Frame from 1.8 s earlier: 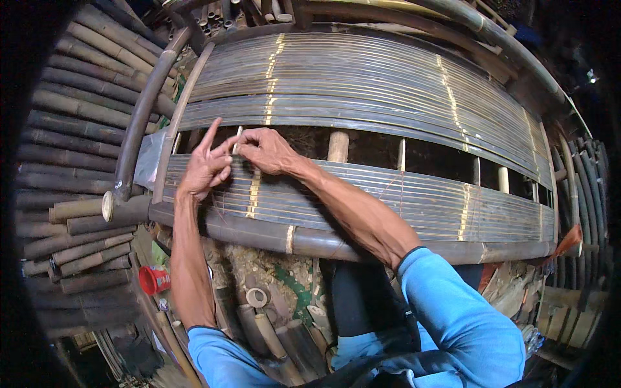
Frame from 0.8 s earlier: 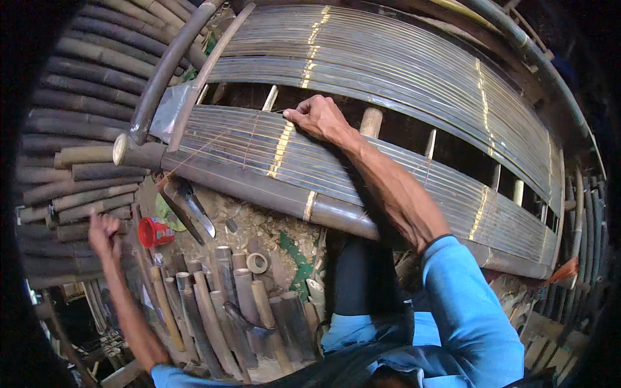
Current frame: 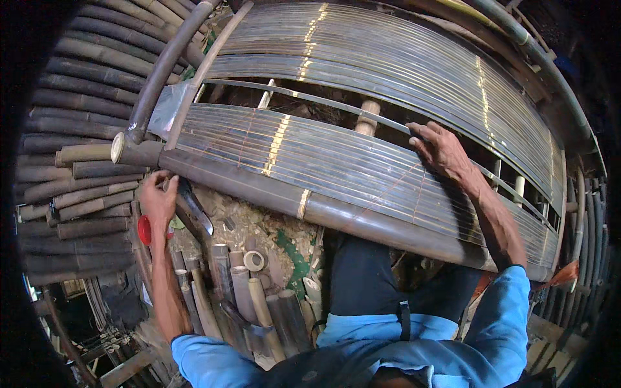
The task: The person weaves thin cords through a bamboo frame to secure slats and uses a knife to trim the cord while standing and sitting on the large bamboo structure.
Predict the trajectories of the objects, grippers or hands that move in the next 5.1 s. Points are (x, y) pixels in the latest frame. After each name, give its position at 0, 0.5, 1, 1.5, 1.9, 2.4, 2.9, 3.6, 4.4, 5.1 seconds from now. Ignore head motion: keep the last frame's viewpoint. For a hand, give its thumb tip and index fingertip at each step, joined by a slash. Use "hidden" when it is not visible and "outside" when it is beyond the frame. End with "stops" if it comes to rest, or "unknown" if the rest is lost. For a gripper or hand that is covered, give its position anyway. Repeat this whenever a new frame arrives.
long thin bamboo slat: (393, 124) (383, 144) (397, 141) (397, 141) (397, 141) (395, 142) (398, 143) (396, 142) (407, 145) (415, 148)
thin orange cord: (202, 151) (215, 141) (211, 127) (254, 100) (264, 107) (204, 150) (224, 145) (198, 143) (235, 132) (235, 132)
thin orange cord: (393, 186) (393, 186) (393, 186) (393, 186) (393, 186) (393, 186) (393, 186) (393, 186) (393, 186) (404, 134)
left hand: (173, 177)/(164, 174) (188, 163)/(187, 167) (175, 92)/(183, 77) (260, 95)/(261, 90) (262, 111)/(254, 74) (149, 197)/(147, 216) (186, 180)/(175, 182) (135, 160)/(139, 179) (241, 221)/(250, 228) (408, 137)/(404, 128)
right hand: (415, 144)/(415, 127) (413, 158)/(416, 151) (310, 95)/(312, 89) (275, 102)/(283, 103) (268, 101)/(275, 105) (294, 110)/(304, 115) (296, 112)/(311, 127) (295, 114)/(307, 120) (453, 150)/(450, 152) (417, 140)/(413, 139)

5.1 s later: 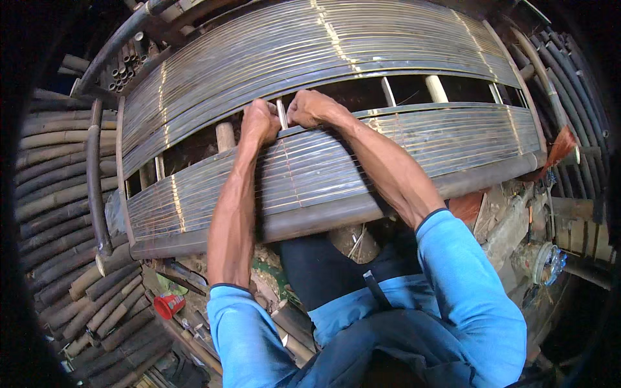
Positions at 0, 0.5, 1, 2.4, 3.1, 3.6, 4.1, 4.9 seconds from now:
thin orange cord: (282, 118) (305, 98) (304, 104) (240, 243) (311, 220) (302, 223) (270, 216) (279, 250)
left hand: (283, 120)/(278, 114) (245, 107)/(243, 83) (243, 134)/(227, 113) (179, 283)/(186, 278) (303, 213)/(307, 207) (288, 235)/(296, 239) (225, 293)/(257, 297) (252, 320)/(273, 324)
right hand: (294, 117)/(294, 116) (332, 55)/(320, 59) (311, 66)/(302, 61) (279, 223)/(277, 225) (315, 228)/(313, 228) (315, 232)/(315, 230) (279, 205)/(272, 190) (277, 225)/(287, 208)

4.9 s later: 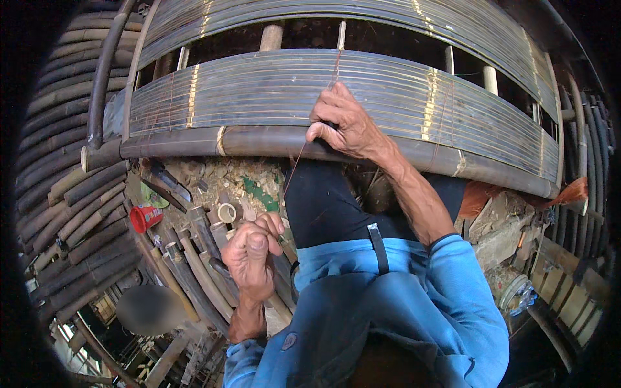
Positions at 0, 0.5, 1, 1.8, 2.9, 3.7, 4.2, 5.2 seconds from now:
thin orange cord: (294, 170) (303, 107) (313, 88) (291, 123) (290, 133) (266, 180) (353, 164) (355, 198)
left hand: (253, 237)/(273, 249) (243, 178)/(230, 182) (290, 123)/(283, 124) (270, 144)/(270, 150) (191, 217)/(220, 232) (221, 264)/(237, 269) (319, 189)/(317, 182) (338, 158)/(339, 153)
right hand: (306, 138)/(321, 125) (362, 82)/(365, 64) (378, 55)/(385, 53) (379, 55)/(386, 55) (288, 104)/(318, 106) (296, 158)/(277, 142) (355, 185)/(345, 181) (371, 217)/(366, 210)

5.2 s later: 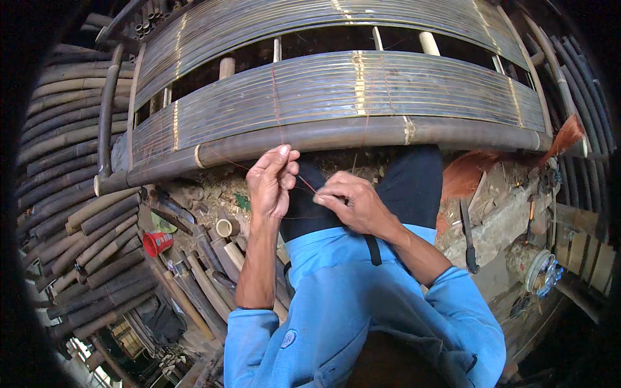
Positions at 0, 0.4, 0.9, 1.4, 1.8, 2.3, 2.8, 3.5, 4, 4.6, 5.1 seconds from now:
thin orange cord: (305, 182) (294, 151) (274, 135) (286, 137) (278, 112) (349, 184) (344, 199) hidden hidden hidden hidden
left hand: (281, 149)/(285, 147) (268, 142)/(266, 139) (252, 127)/(253, 123) (263, 117)/(266, 120) (256, 125)/(266, 119) (292, 137)/(301, 135) (302, 142)/(310, 145) (284, 191)/(285, 177) (201, 229)/(202, 230) (203, 222)/(205, 226) (185, 231)/(189, 232)
right hand: (323, 198)/(320, 193) (377, 104)/(367, 103) (280, 112)/(269, 110) (288, 114)/(288, 108) (390, 136)/(368, 149) (430, 244)/(417, 251) (392, 255)/(393, 262) (384, 213)/(384, 227) (427, 197)/(429, 211) (442, 203)/(442, 197) (444, 201)/(443, 187)

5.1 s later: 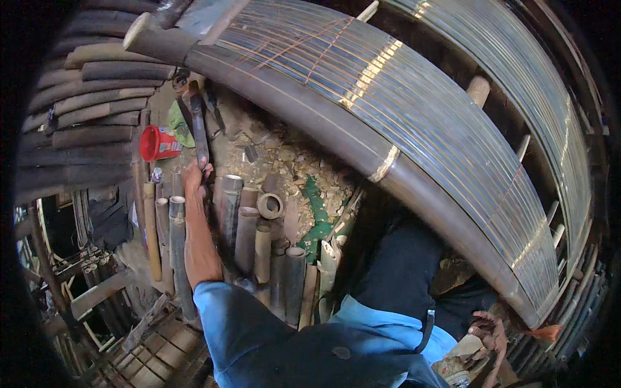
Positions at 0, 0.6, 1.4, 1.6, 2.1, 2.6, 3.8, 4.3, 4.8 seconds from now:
machete knife with wooden handle: (199, 131) (373, 263) (500, 331) (501, 333) (495, 327) (475, 327) (405, 313) (241, 188) (243, 159)
thin orange cord: hidden hidden (481, 291) (477, 284) (473, 278) (442, 249) (470, 244) stops
left hand: (199, 158)/(203, 162) (289, 325)/(285, 316) (493, 263)/(505, 253) (496, 257)/(499, 250) (470, 272)/(471, 259) (425, 266)/(425, 253) (384, 299)/(388, 292) (238, 176)/(244, 180) (256, 156)/(248, 152)
right hand: (476, 330)/(480, 318) (464, 323)/(481, 323) (474, 329)/(466, 321) (476, 329)/(466, 324) (466, 327)/(461, 318) (440, 321)/(466, 306) (397, 321)/(410, 308) (421, 277)/(446, 251) (427, 260)/(437, 250)

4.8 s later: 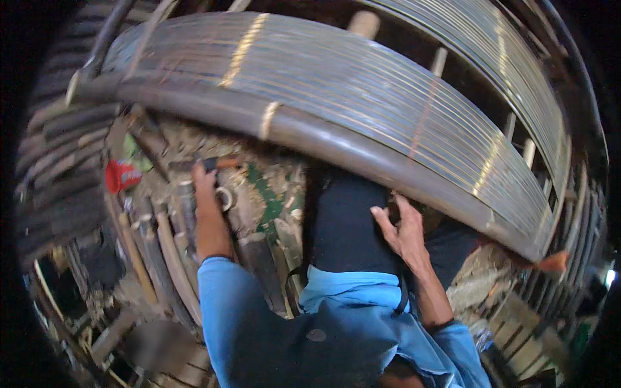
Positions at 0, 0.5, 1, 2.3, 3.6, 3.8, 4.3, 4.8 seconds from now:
machete knife with wooden handle: (202, 165) (224, 180) (224, 180) (224, 180) hidden hidden hidden hidden
thin orange cord: (406, 167) (392, 201) (402, 248) (396, 191) (459, 121) stops
thin orange cord: (489, 184) (489, 184) (489, 184) hidden (487, 137) (492, 109) (516, 148) (487, 196)
left hand: (212, 159)/(206, 157) (282, 159)/(284, 163) (355, 161)/(361, 160) (369, 219)/(373, 211) (467, 91)/(459, 85) (482, 114)/(475, 117) (513, 155)/(511, 147) (445, 255)/(426, 296)
right hand: (376, 210)/(387, 198) (363, 214)/(361, 212) (413, 259)/(410, 257) (467, 170)/(478, 154) (508, 124)/(502, 118) (498, 124)/(490, 120) (526, 146)/(521, 130) (477, 184)/(481, 173)

